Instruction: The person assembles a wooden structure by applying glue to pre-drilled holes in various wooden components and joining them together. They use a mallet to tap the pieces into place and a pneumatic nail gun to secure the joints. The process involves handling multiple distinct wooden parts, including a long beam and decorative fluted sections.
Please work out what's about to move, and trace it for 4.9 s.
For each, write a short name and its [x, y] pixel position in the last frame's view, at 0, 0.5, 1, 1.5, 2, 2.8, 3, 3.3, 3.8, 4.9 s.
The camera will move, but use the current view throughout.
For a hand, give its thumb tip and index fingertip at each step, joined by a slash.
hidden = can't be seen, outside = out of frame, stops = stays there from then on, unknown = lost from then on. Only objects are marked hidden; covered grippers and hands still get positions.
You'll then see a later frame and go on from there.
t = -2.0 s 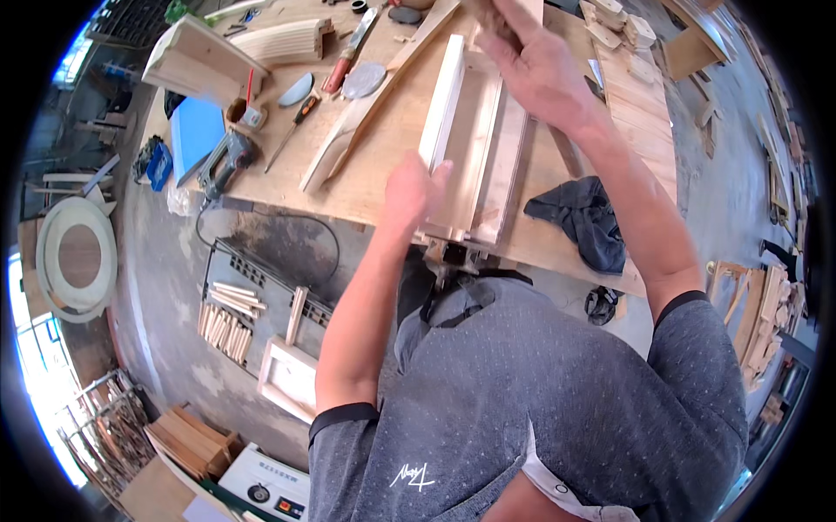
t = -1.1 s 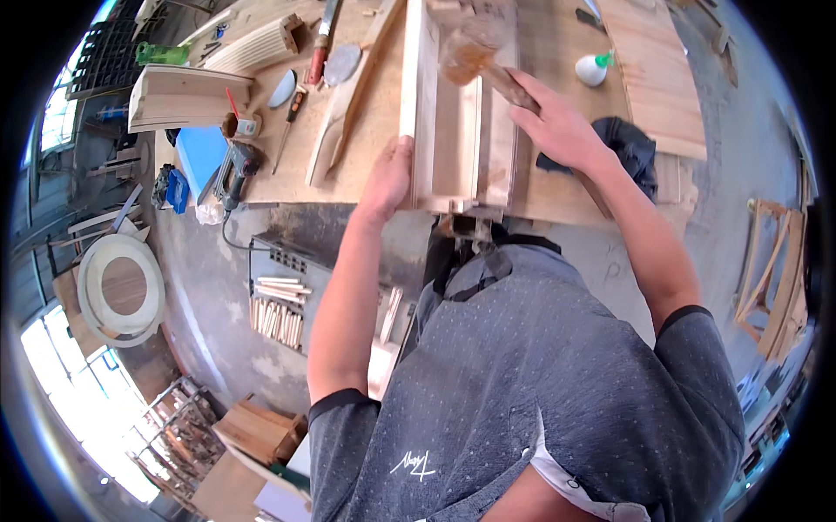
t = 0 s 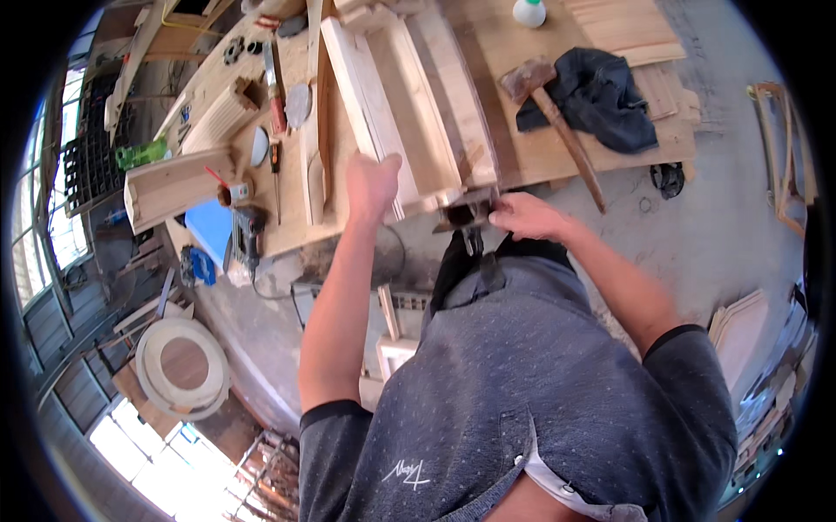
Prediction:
curved wooden box assembly: [395, 115] [393, 112] [391, 111] [390, 113] [403, 108] [397, 120] [399, 106] [402, 111] [426, 105] [442, 98]
left hand: [394, 162]/[389, 159] [396, 162]/[394, 153] [394, 165]/[392, 152] [392, 162]/[390, 152] [380, 179]/[415, 173] [415, 239]/[417, 200] [404, 188]/[400, 170] [406, 163]/[398, 148] [424, 160]/[429, 143] [447, 147]/[427, 155]
right hand: [490, 219]/[494, 219] [469, 238]/[452, 237] [474, 236]/[463, 235] [460, 240]/[475, 227] [473, 245]/[486, 233] [481, 252]/[497, 247] [484, 244]/[490, 243] [474, 256]/[501, 245] [467, 258]/[486, 243] [485, 143]/[480, 102]

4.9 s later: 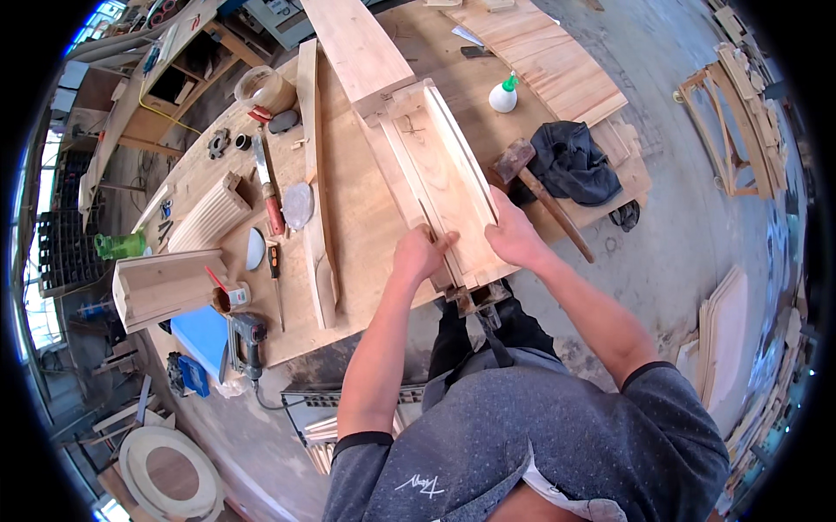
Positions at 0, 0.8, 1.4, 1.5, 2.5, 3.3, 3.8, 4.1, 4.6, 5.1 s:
metal clamp crank handle: [489, 317] [489, 317] [489, 315] [489, 316] [487, 311] [484, 305] [481, 314] [486, 313] [477, 302] [489, 303]
left hand: [454, 234]/[433, 245] [456, 238]/[428, 233] [486, 242]/[502, 231] [485, 243]/[501, 232] [384, 306]/[371, 290] [385, 365]/[376, 359] [415, 378]/[408, 373] [439, 407]/[432, 404] [456, 434]/[456, 434] [416, 446]/[415, 445]
right hand: [493, 225]/[482, 188] [532, 257]/[527, 246] [480, 320]/[469, 322] [479, 319]/[469, 321] [471, 318]/[487, 296] [478, 306]/[485, 302] [471, 305]/[477, 303] [476, 299]/[479, 296] [477, 302]/[494, 297] [487, 304]/[494, 307]

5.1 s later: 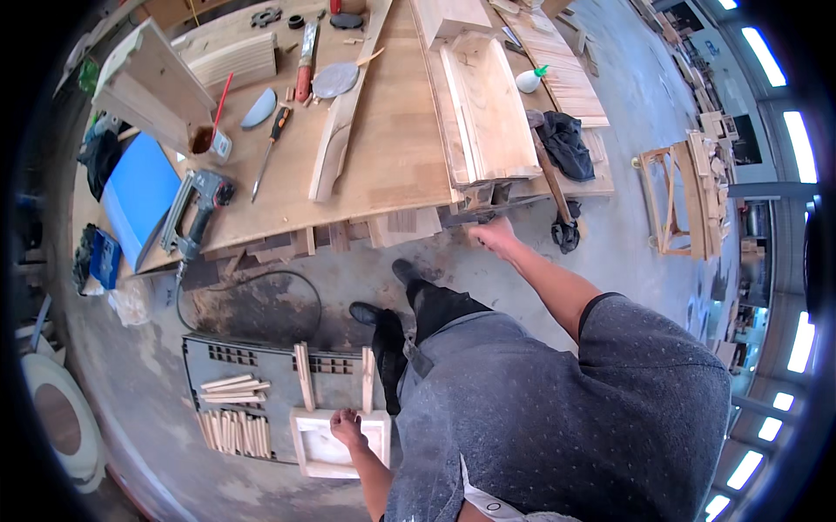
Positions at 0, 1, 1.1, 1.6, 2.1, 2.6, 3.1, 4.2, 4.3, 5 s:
grooved wooden strip: hidden [239, 389] [239, 389] [239, 389] [240, 387] [239, 402] [301, 335] [362, 158] [338, 175] [224, 223]
left hand: [344, 409]/[343, 408] [382, 378]/[380, 379] [390, 387]/[389, 387] [304, 386]/[299, 390] [279, 373]/[272, 377] [283, 382]/[282, 384] [406, 369]/[383, 338] [352, 162]/[362, 170] [344, 184]/[343, 194] [234, 229]/[242, 230]
right hand: [473, 235]/[480, 238] [481, 218]/[488, 223] [485, 215]/[493, 219] [462, 228]/[477, 226] [398, 254]/[416, 250] [375, 271]/[384, 271] [382, 341]/[360, 315] [460, 128]/[452, 128] [401, 94]/[395, 96] [215, 118]/[218, 119]

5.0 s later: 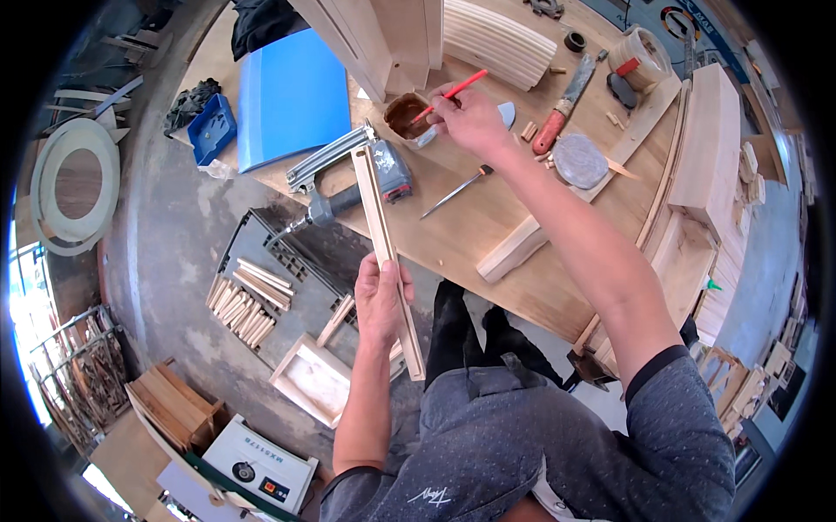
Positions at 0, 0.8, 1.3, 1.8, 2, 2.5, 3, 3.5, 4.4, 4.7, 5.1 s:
grooved wooden strip: [387, 261] [371, 228] [374, 235] [386, 234] [386, 236] [381, 229] [319, 228] [304, 234] [313, 232] [361, 256] [447, 279]
red-handled glue brush: [448, 97] [458, 85] [484, 88] [479, 82] [481, 76] [461, 93] [484, 140] [485, 232] [570, 326] [691, 350] [750, 314]
left hand: [390, 259]/[396, 258] [379, 234]/[387, 235] [376, 228]/[396, 235] [390, 233]/[406, 227] [391, 234]/[407, 226] [393, 232]/[401, 222] [303, 216]/[323, 209] [247, 226]/[268, 210] [263, 235]/[284, 217] [338, 255]/[362, 237] [460, 275]/[471, 257]
right hand: [437, 103]/[437, 101] [449, 86]/[451, 91] [507, 70]/[499, 79] [497, 65]/[491, 72] [489, 63]/[485, 69] [453, 96]/[448, 92] [539, 109]/[521, 112] [526, 201]/[518, 207] [546, 314]/[548, 308] [701, 342]/[697, 334] [753, 309]/[751, 303]

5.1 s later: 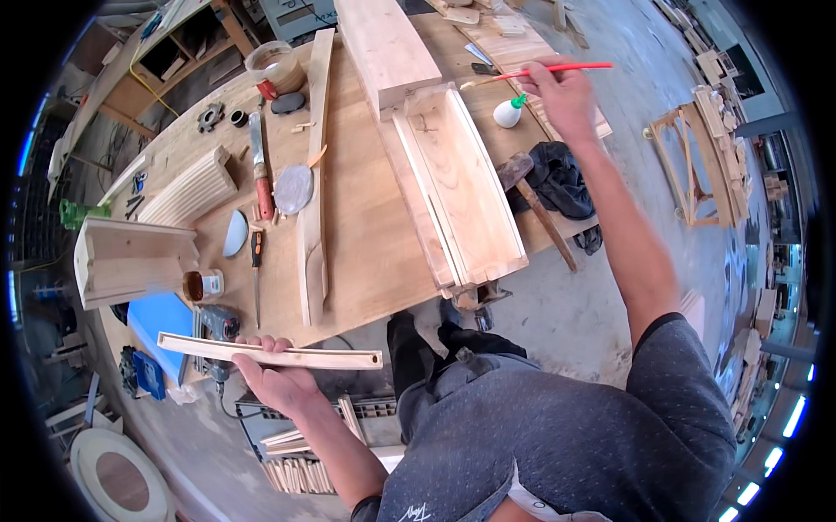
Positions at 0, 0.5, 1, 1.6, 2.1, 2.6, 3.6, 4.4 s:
grooved wooden strip: [269, 355] [263, 338] [271, 337] [286, 359] [334, 372] [333, 401] stops
red-handled glue brush: [536, 72] [511, 63] [493, 42] [563, 119] [614, 240] [609, 239] [616, 262] [613, 284]
left hand: [230, 356]/[239, 339] [224, 336]/[232, 318] [232, 333]/[241, 317] [241, 356]/[253, 337] [285, 372]/[294, 348] [288, 407]/[294, 382] [293, 407]/[301, 380] [293, 412]/[299, 383]
right hand: [534, 64]/[531, 64] [503, 61]/[502, 62] [488, 43]/[489, 47] [581, 92]/[578, 95] [590, 223]/[587, 225] [585, 217]/[582, 217] [587, 238]/[586, 237] [584, 263]/[582, 263]

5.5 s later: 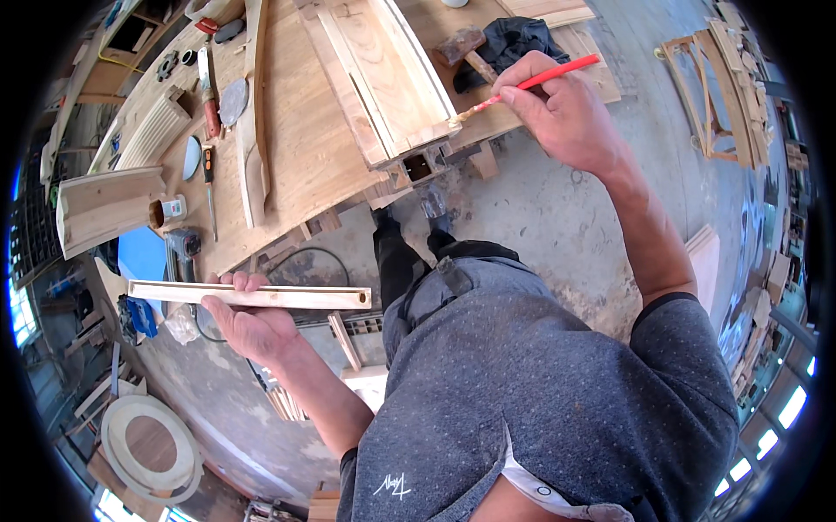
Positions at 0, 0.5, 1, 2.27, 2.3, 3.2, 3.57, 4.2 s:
wooden-handled mallet: [483, 68] [483, 68] [483, 68] [483, 68] [483, 68] [486, 63] [485, 14] [485, 14]
grooved wooden strip: [249, 296] [247, 288] [214, 305] [314, 100] [319, 93] [373, 18] outside [379, 34]
red-handled glue brush: [525, 86] [529, 88] [312, 52] [141, 200] stops
left hand: [200, 300]/[213, 274] [199, 289]/[213, 264] [195, 311]/[198, 292] [264, 75]/[226, 45] [269, 62]/[238, 39] outside [419, 12]/outside outside
right hand: [509, 92]/[508, 92] [514, 88]/[519, 89] [295, 57]/[296, 55] [253, 50]/[263, 67] [263, 41]/[274, 59] [503, 72]/[498, 72] outside/[422, 7] [441, 40]/[432, 47]

